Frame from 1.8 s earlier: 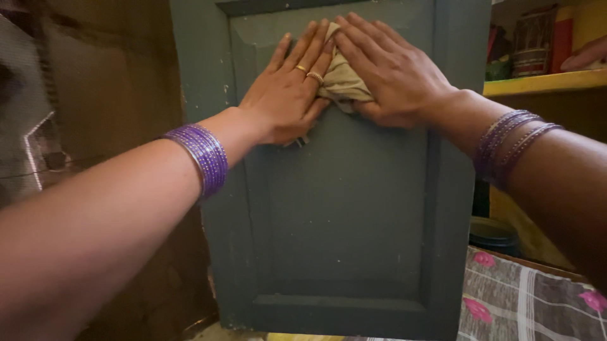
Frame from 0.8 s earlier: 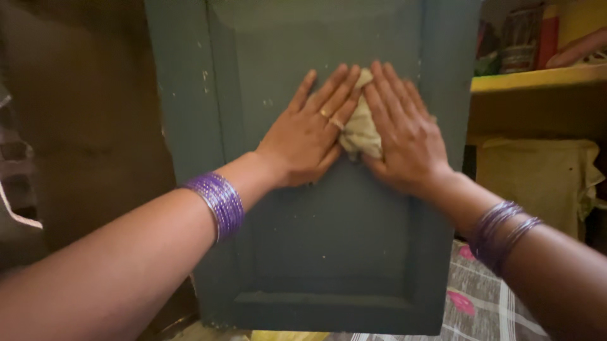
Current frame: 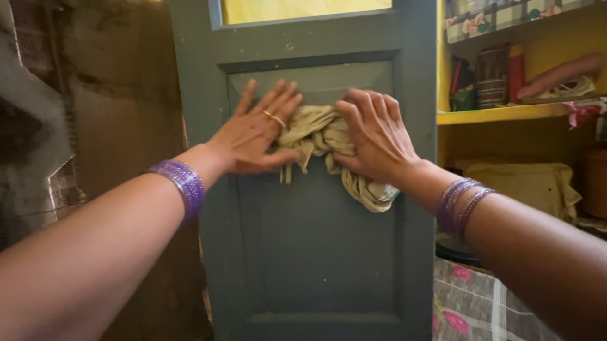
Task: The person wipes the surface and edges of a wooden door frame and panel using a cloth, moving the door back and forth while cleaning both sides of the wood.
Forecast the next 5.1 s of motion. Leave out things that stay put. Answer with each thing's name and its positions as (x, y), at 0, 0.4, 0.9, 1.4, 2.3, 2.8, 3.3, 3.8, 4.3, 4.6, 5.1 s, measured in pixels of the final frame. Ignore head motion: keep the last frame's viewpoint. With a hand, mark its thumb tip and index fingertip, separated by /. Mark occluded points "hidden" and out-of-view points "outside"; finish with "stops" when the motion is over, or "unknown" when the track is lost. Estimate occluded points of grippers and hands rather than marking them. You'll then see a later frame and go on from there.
beige cleaning cloth: (332, 140) (314, 148) (286, 147) (303, 191) (288, 205) (316, 182) (285, 152) (302, 169) (318, 117) (279, 129) (290, 194)
left hand: (300, 155)/(298, 93) (249, 133)/(238, 96) (245, 136)/(238, 105) (249, 139)/(235, 100) (244, 141)/(234, 104) (241, 143)/(233, 106) (240, 142)/(234, 110) (239, 147)/(231, 111) (235, 153)/(228, 119) (231, 154)/(223, 126) (227, 154)/(214, 124)
right hand: (336, 157)/(338, 106) (307, 169)/(288, 126) (258, 150)/(254, 121) (289, 181)/(275, 172) (274, 214)/(260, 206) (300, 178)/(284, 173) (256, 163)/(247, 132) (289, 176)/(257, 173) (303, 113)/(281, 87) (250, 129)/(243, 94) (267, 202)/(242, 193)

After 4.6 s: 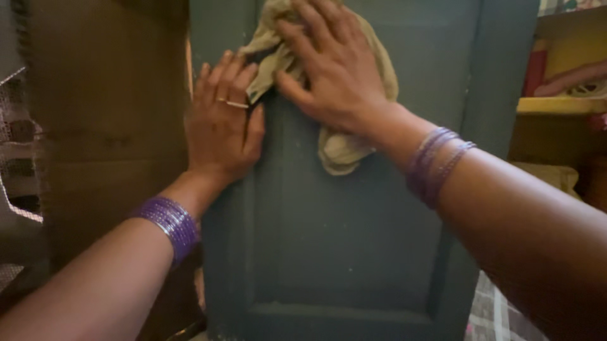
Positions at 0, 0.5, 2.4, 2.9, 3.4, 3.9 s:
beige cleaning cloth: (327, 81) (333, 170) (261, 171) (264, 219) (271, 173) (277, 222)
left hand: (259, 107)/(252, 65) (254, 107)/(242, 59) (272, 80)/(228, 8) (264, 114)/(217, 24) (269, 272)/(238, 222) (263, 334)/(245, 274)
right hand: (288, 75)/(285, 21) (301, 178)/(270, 162) (210, 184)/(196, 139) (238, 227)/(212, 219) (254, 134)/(230, 126) (242, 199)/(249, 165)

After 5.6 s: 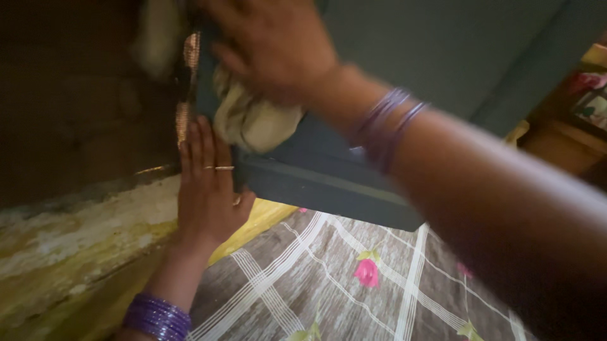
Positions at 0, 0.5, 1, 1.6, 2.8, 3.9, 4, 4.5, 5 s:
beige cleaning cloth: hidden (286, 131) (245, 101) (269, 177) (306, 192) (309, 204) (333, 213) (370, 222) (302, 201)
left hand: (249, 187)/(215, 131) (246, 190)/(206, 134) (222, 177)/(210, 132) (206, 166)/(180, 122) (264, 195)/(229, 138) (253, 210)/(244, 149) (264, 205)/(243, 146) (262, 207)/(243, 148) (242, 199)/(246, 147)

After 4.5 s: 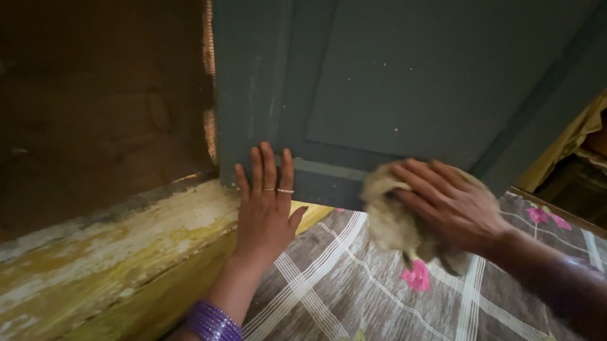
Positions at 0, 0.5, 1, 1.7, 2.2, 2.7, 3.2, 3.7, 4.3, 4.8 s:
beige cleaning cloth: (417, 216) (346, 198) (460, 213) (332, 189) (469, 184) outside outside outside outside outside
grey-green wooden door: (413, 62) (413, 62) (413, 62) (413, 62) (413, 62) (413, 62) outside outside outside outside
left hand: (305, 207)/(284, 150) (285, 200)/(286, 149) (306, 205)/(284, 147) (291, 194)/(284, 142) (358, 168)/(351, 87) unknown
right hand: (421, 227)/(390, 182) (352, 196)/(328, 175) (460, 221)/(445, 192) (322, 190)/(303, 167) (465, 186)/(441, 163) outside unknown

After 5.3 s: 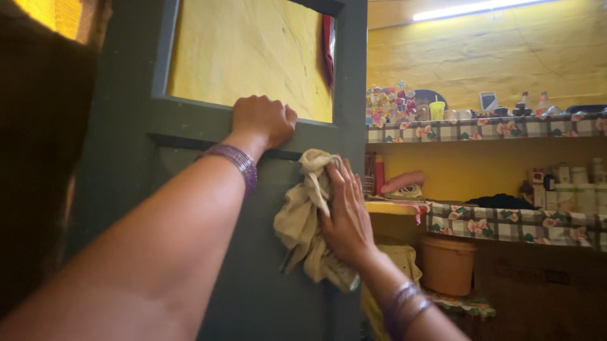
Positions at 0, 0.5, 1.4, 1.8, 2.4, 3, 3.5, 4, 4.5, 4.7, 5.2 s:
beige cleaning cloth: (311, 223) (342, 211) (360, 221) (356, 213) (335, 213) (311, 228) (320, 228) (329, 216) (329, 216) (320, 229) (324, 234)
grey-green wooden door: (242, 227) (241, 242) (240, 241) (242, 241) (233, 244) (241, 247) (236, 245) (240, 248) (245, 247) (236, 249) (241, 248)
right hand: (321, 201)/(332, 162) (348, 183)/(347, 169) (341, 217)/(351, 194) (346, 206)/(369, 183) (328, 209)/(346, 178) (301, 225)/(303, 188) (298, 229)/(312, 192) (325, 218)/(332, 185) (310, 215)/(327, 181) (308, 234)/(313, 199) (319, 240)/(315, 210)

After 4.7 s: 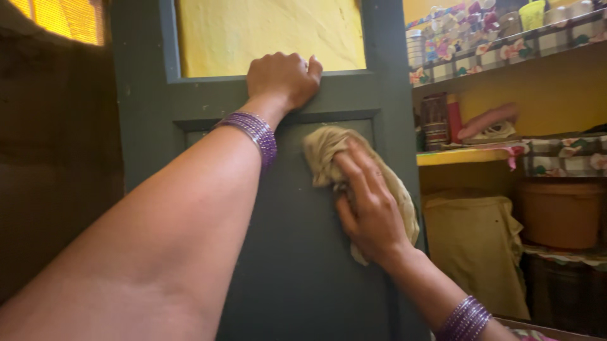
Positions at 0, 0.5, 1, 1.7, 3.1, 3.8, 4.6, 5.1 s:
beige cleaning cloth: (356, 188) (361, 193) (352, 188) (333, 259) (333, 305) (378, 188) (349, 297) (376, 170)
grey-green wooden door: (283, 216) (286, 215) (284, 214) (283, 215) (285, 218) (286, 217) (288, 227) hidden
right hand: (343, 195)/(342, 154) (357, 199)/(346, 166) (336, 197)/(348, 153) (337, 277)/(311, 253) (330, 334)/(301, 306) (361, 200)/(372, 159) (371, 315)/(329, 305) (361, 172)/(364, 140)

